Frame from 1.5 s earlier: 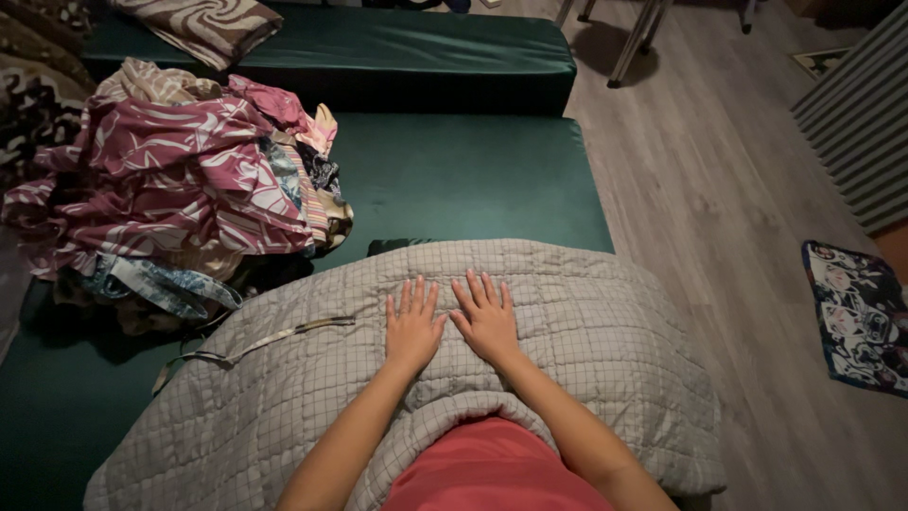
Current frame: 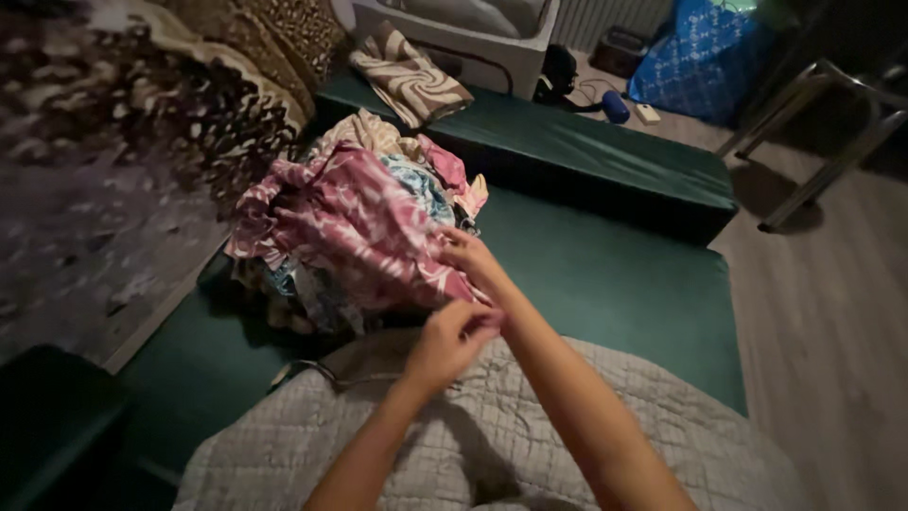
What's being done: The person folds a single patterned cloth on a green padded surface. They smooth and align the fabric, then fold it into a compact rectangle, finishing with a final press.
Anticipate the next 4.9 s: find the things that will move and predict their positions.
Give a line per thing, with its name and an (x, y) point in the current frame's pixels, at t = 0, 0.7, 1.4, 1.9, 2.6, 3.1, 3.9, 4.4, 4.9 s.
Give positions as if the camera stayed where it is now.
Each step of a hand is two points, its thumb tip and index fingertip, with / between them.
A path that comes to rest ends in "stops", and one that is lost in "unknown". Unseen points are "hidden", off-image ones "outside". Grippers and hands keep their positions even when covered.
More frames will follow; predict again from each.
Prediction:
pink and white patterned dress: (362, 230) (705, 506) (655, 218) (606, 455) (575, 438) (588, 432) (582, 453) (583, 451) (615, 469)
left hand: (490, 331)/(492, 314) (417, 332)/(437, 315) unknown
right hand: (436, 248)/(428, 231) (871, 457)/(823, 415) outside outside (769, 469)/(764, 479) (823, 487)/(847, 487) outside outside outside

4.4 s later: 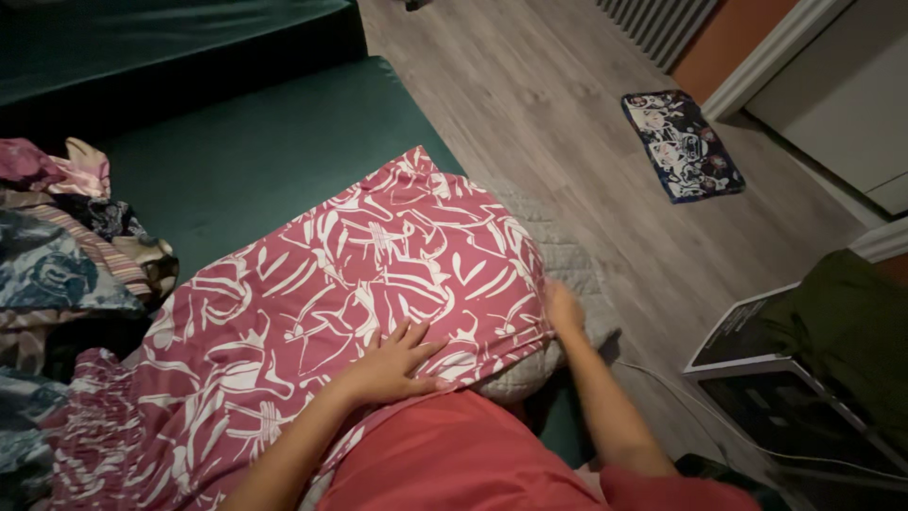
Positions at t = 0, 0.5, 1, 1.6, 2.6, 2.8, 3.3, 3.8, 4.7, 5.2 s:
pink and white patterned dress: (319, 319) (330, 315) (335, 326) (316, 315) (298, 316) (294, 319) (278, 339) (287, 356) (310, 330) (305, 331)
blue and white patterned garment: (50, 277) (50, 277) (50, 277) outside outside stops
left hand: (445, 390)/(446, 338) (423, 325)/(413, 294) (255, 391)/(226, 369) (74, 397)/outside outside outside outside outside (201, 286)/(190, 293) (329, 335)/(292, 305)
right hand: (548, 279)/(555, 283) (460, 289)/(465, 267) (476, 264)/(489, 242) (309, 338)/(283, 316) (312, 342)/(285, 322) (312, 343)/(286, 323) (324, 410)/(290, 391) (352, 457)/(345, 455) (337, 302)/(324, 268) (324, 277)/(317, 246)

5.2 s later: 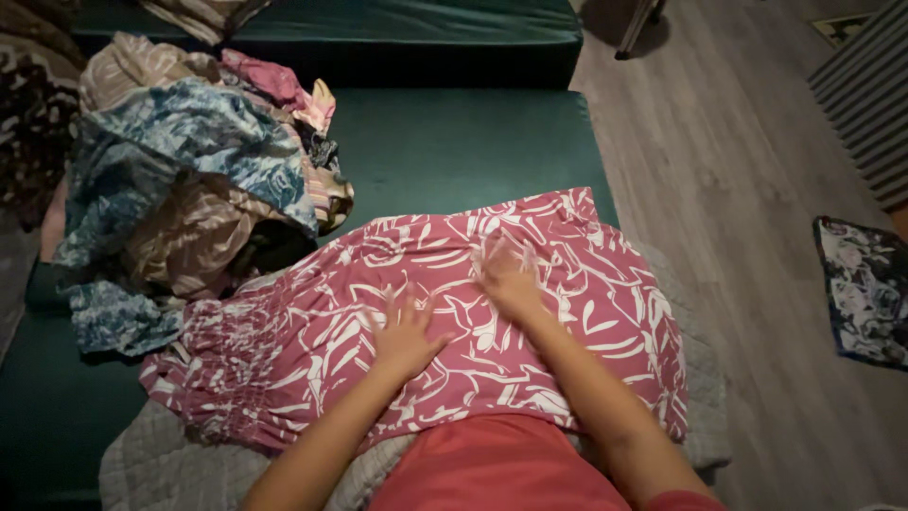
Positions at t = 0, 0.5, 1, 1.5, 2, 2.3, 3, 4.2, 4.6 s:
left hand: (453, 333)/(431, 292) (445, 348)/(417, 297) (461, 346)/(433, 292) (539, 323)/(538, 279) (537, 328)/(536, 285) (533, 331)/(536, 289) (521, 345)/(523, 303) (326, 344)/(295, 318) (197, 424)/(170, 434)
right hand: (470, 280)/(473, 250) (458, 316)/(454, 294) (602, 252)/(609, 245) (634, 227)/(647, 230) (558, 281)/(571, 278) (629, 284)/(638, 281) (658, 294)/(653, 291) (546, 329)/(562, 300) (407, 350)/(388, 321)

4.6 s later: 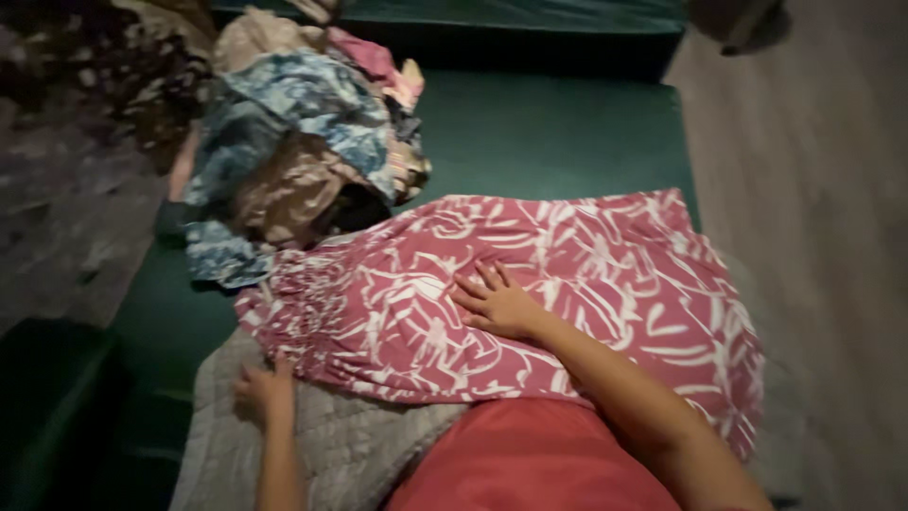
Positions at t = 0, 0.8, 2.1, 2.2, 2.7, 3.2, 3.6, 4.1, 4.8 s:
pink and white patterned dress: (497, 298) (482, 296) (513, 281) (508, 279) (513, 281) (513, 281) (508, 278) (505, 281) (515, 283)
left hand: (275, 353)/(253, 358) (258, 362)/(250, 373) (581, 401)/(605, 359) (607, 415)/(633, 378) (637, 473)/(651, 472) (673, 419)/(688, 408) (633, 432)/(672, 371) (626, 423)/(676, 386) (600, 378)/(615, 346)
right hand: (467, 321)/(452, 291) (484, 392)/(444, 357) (725, 401)/(743, 392) (757, 411)/(754, 411) (811, 440)/(809, 445) (729, 379)/(745, 369) (737, 335)/(729, 326) (746, 329)/(750, 340) (732, 324)/(746, 310)

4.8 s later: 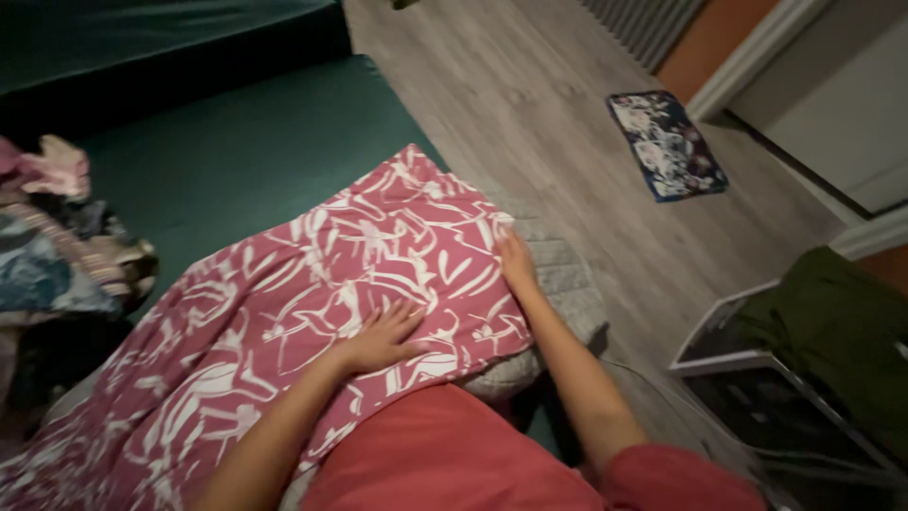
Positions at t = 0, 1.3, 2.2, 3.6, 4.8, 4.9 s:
pink and white patterned dress: (305, 315) (282, 337) (279, 334) (289, 321) (270, 323) (265, 313)
left hand: (424, 352)/(425, 313) (9, 348)/(2, 349) (360, 297)/(341, 259) (310, 367)/(279, 333) outside (7, 498)/(7, 483)
right hand: (498, 237)/(502, 220) (277, 388)/(241, 370) (387, 259)/(391, 234) (486, 240)/(492, 226) (548, 227)/(551, 231) (537, 189)/(538, 185)

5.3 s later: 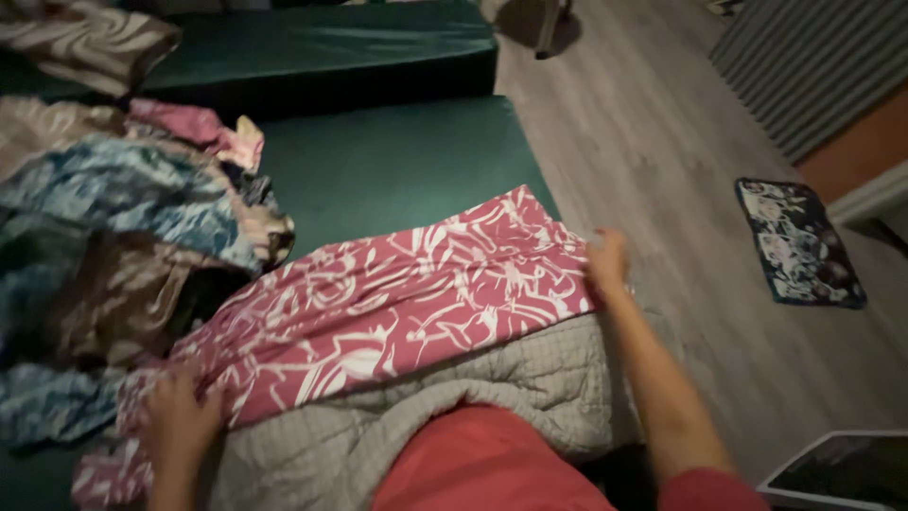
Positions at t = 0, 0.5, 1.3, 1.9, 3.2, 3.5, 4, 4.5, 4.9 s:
pink and white patterned dress: (369, 309) (371, 303) (315, 153) (383, 316) (378, 302) (381, 312) (391, 307) stops
left hand: (228, 388)/(204, 368) (227, 422)/(237, 382) (25, 201)/(32, 200) (150, 429)/(158, 418) (478, 357)/(485, 319) (503, 368)/(514, 322) (505, 367)/(517, 321) (502, 368)/(513, 325) (495, 373)/(506, 326)
right hand: (588, 241)/(595, 229) (603, 312)/(588, 279) (696, 79)/(689, 76) (665, 311)/(662, 309) (573, 248)/(577, 251) (572, 247)/(582, 254) (529, 309)/(551, 284) (560, 288)/(578, 277) (576, 316)/(598, 300)

